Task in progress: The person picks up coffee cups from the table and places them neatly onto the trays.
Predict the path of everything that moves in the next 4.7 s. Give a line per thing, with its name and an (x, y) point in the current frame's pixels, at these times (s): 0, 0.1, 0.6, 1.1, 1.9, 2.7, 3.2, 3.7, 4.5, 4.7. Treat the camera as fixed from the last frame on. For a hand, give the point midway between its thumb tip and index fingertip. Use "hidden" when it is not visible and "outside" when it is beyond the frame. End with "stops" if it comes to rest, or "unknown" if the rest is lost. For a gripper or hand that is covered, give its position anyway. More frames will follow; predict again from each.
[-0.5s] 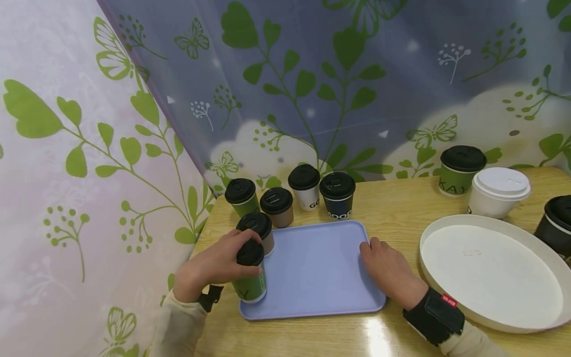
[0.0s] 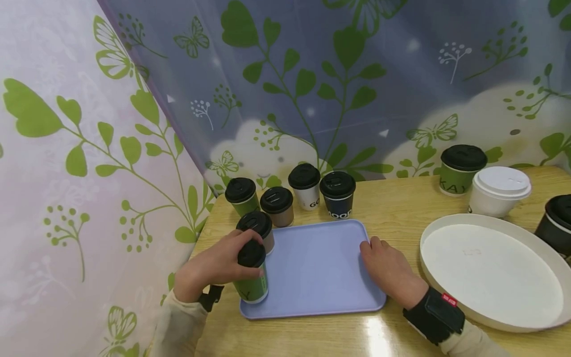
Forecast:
green coffee cup with black lid: (250, 275) (251, 275) (252, 276) (253, 278) (254, 282) (257, 284) (258, 285) (257, 280) stops
left hand: (264, 255) (265, 255) (266, 257) (268, 261) (268, 267) (271, 271) (272, 271) (271, 267) (268, 270) (267, 271)

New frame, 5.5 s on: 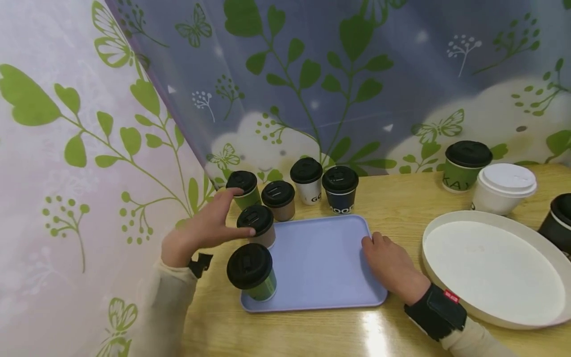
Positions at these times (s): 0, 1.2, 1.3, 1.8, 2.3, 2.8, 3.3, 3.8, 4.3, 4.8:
green coffee cup with black lid: (244, 189) (246, 190) (246, 189) (244, 188) (242, 185) (239, 179) (241, 172) (257, 168) (273, 171) (287, 178)
left hand: (251, 207) (258, 178) (258, 178) (255, 178) (253, 173) (249, 167) (251, 158) (266, 153) (282, 156) (297, 163)

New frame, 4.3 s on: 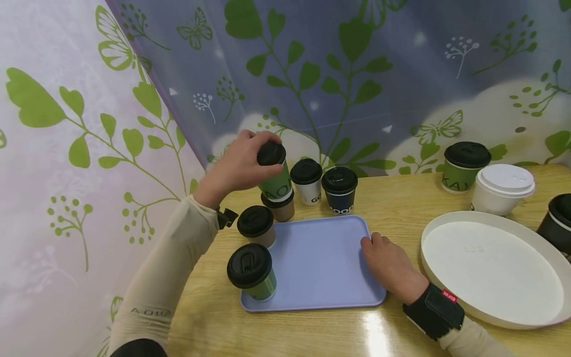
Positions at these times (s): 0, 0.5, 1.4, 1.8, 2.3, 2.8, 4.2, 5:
green coffee cup with black lid: (273, 172) (286, 178) (296, 194) (299, 200) (298, 205) (297, 211) (292, 219) (291, 222)
left hand: (281, 157) (296, 164) (309, 181) (311, 187) (310, 192) (310, 199) (304, 207) (304, 210)

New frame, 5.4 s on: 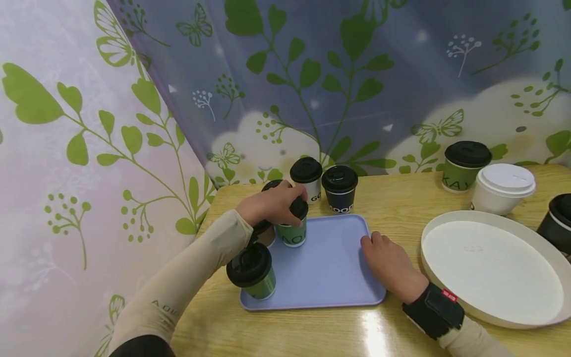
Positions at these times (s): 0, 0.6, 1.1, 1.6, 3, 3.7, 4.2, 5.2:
brown coffee cup with black lid: (273, 187) (273, 187) (273, 187) (273, 187) (274, 194) (266, 182) (257, 170) (260, 152)
left hand: (304, 211) (302, 211) (291, 177) (280, 174) (287, 184) (274, 171) (264, 159) (264, 138)

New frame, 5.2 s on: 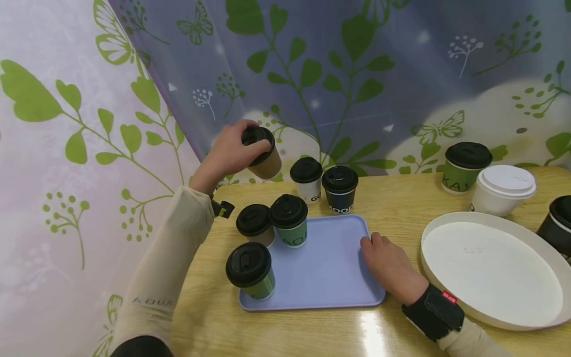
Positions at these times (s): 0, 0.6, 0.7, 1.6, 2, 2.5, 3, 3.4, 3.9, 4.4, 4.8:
brown coffee cup with black lid: (261, 153) (276, 166) (280, 170) (296, 206) (302, 224) (300, 234) (299, 243) (299, 248) (300, 249) (302, 258) (300, 262)
left hand: (265, 137) (282, 151) (284, 155) (303, 192) (310, 209) (310, 221) (310, 231) (311, 238) (312, 239) (314, 247) (313, 251)

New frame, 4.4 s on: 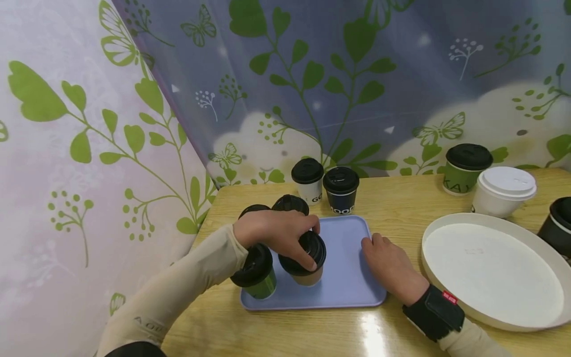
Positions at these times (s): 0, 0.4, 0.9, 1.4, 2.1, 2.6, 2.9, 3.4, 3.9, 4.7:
brown coffee cup with black lid: (303, 258) (301, 262) (300, 263) (298, 262) (300, 267) (299, 268) stops
left hand: (315, 247) (314, 251) (311, 252) (309, 251) (311, 256) (310, 257) (309, 258) (307, 260) (309, 248) (302, 183)

